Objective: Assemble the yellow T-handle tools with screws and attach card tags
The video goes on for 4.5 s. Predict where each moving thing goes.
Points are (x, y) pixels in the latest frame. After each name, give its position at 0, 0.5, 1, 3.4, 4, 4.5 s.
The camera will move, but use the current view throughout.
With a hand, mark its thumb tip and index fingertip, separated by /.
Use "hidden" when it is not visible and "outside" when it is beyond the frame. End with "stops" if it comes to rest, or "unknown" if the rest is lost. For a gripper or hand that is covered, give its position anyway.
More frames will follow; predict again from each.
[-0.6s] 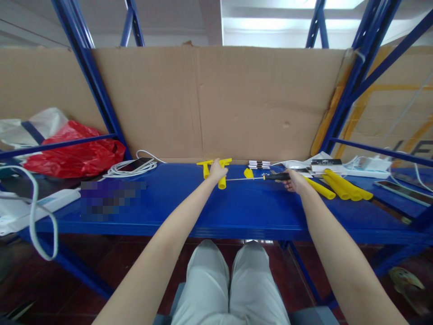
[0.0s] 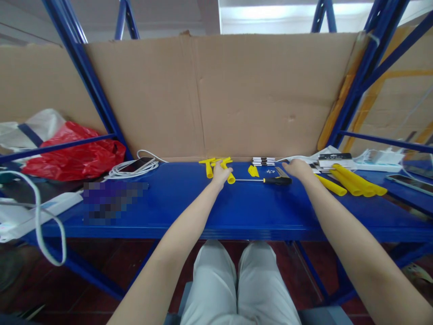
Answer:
yellow T-handle scraper: (228, 172) (230, 175) hidden (245, 172) (249, 174) (252, 184)
right hand: (280, 166)/(290, 165) (267, 160)/(272, 157) (265, 158)/(274, 156) (245, 159)/(250, 162) (248, 162)/(251, 162) (253, 162)/(253, 161)

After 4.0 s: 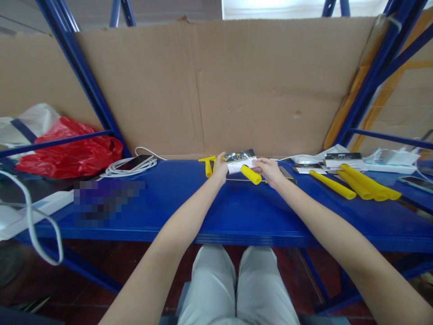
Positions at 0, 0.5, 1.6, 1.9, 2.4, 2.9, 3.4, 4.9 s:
yellow T-handle scraper: (250, 174) (253, 184) (250, 184) (252, 186) (254, 187) (251, 184) (255, 183) (280, 169)
black and white card tag: (240, 161) (244, 159) (250, 157) (248, 161) (246, 161) (242, 160) (242, 157) (266, 143)
left hand: (233, 160)/(228, 151) (230, 151)/(238, 155) (241, 158)/(239, 160) (241, 161)/(241, 159) (240, 164)/(238, 155) (235, 163)/(229, 151) stops
right hand: (250, 161)/(253, 161) (254, 162)/(255, 161) (262, 161)/(264, 159) (260, 163)/(263, 159) (257, 162)/(261, 158) (247, 168)/(256, 158) (245, 173)/(244, 164) (273, 159)/(266, 150)

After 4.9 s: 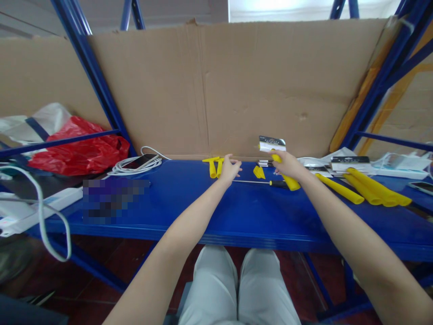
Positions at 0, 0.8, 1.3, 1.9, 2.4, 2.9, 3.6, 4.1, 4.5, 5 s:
yellow T-handle scraper: (286, 172) (341, 184) stops
black and white card tag: (272, 144) (313, 164) stops
yellow T-handle scraper: (227, 162) (227, 162) (227, 162) (227, 162) (228, 166) (234, 164) (265, 165) (253, 169) (251, 170) (248, 172)
left hand: (240, 161)/(233, 154) (242, 165)/(239, 158) (241, 165)/(240, 158) (241, 167)/(246, 165) (234, 174)/(225, 166) (235, 167)/(230, 166) (256, 178)/(254, 172) (247, 177)/(251, 167) (246, 175)/(254, 166) (243, 176)/(251, 167)
right hand: (278, 161)/(271, 151) (326, 173)/(315, 172) unknown

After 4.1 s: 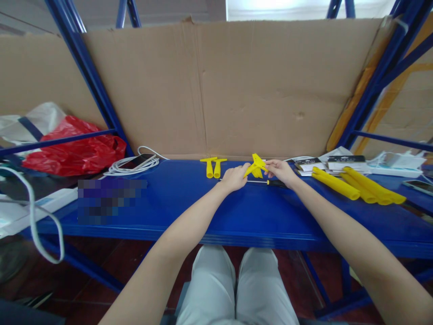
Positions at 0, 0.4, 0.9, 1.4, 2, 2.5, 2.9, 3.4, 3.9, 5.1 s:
metal scraper blade: hidden hidden (286, 173) (286, 172) (284, 170) (281, 164) (259, 164) (257, 166) (259, 165) (261, 163)
right hand: (264, 166)/(262, 163) (260, 169)/(258, 168) (287, 174)/(290, 178) (282, 175)/(287, 175) (293, 173)/(289, 174) (288, 166)/(286, 169) (266, 167)/(270, 169) (264, 172)/(268, 174) (262, 169)/(269, 171) (259, 168)/(267, 172)

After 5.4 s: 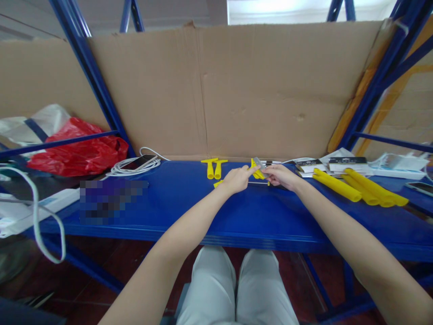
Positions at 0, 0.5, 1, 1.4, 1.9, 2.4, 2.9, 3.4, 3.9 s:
metal scraper blade: (260, 165) (260, 166) (269, 170) (270, 172) (270, 172) (269, 171) (267, 169) (258, 165) (259, 166)
left hand: (245, 176)/(259, 165) (245, 177)/(259, 165) (250, 179)/(266, 167) (251, 180)/(267, 169) (252, 180)/(268, 170) (251, 179)/(267, 172) (250, 178)/(264, 170) (245, 176)/(256, 167) (247, 177)/(258, 166)
right hand: (258, 170)/(265, 175) (258, 169)/(264, 173) (262, 160)/(263, 168) (261, 161)/(264, 168) (262, 163)/(266, 168) (262, 164)/(266, 168) (261, 162)/(264, 168) (256, 169)/(263, 173) (256, 169)/(263, 173)

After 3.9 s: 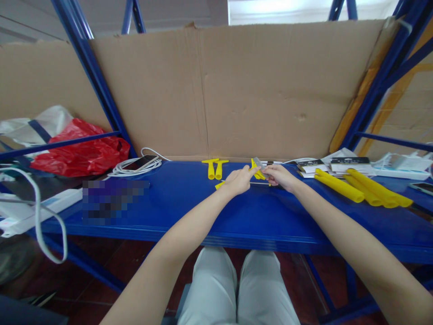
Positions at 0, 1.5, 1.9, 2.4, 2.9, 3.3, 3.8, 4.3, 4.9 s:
yellow plastic clamp plate: hidden hidden hidden (266, 165) (278, 163) (270, 160) (259, 168) stops
left hand: (247, 178)/(259, 167) (243, 178)/(252, 168) (244, 178)/(252, 167) (245, 178)/(253, 167) (245, 177)/(255, 165) (245, 178)/(253, 162) (247, 179)/(253, 157) (247, 179)/(253, 159) (249, 178)/(258, 162)
right hand: (257, 170)/(264, 174) (266, 179)/(266, 180) (267, 179)/(268, 177) (272, 162)/(270, 166) (279, 157)/(279, 158) (267, 157)/(269, 158) (251, 163)/(261, 169) (250, 164)/(261, 169) (258, 161)/(265, 160)

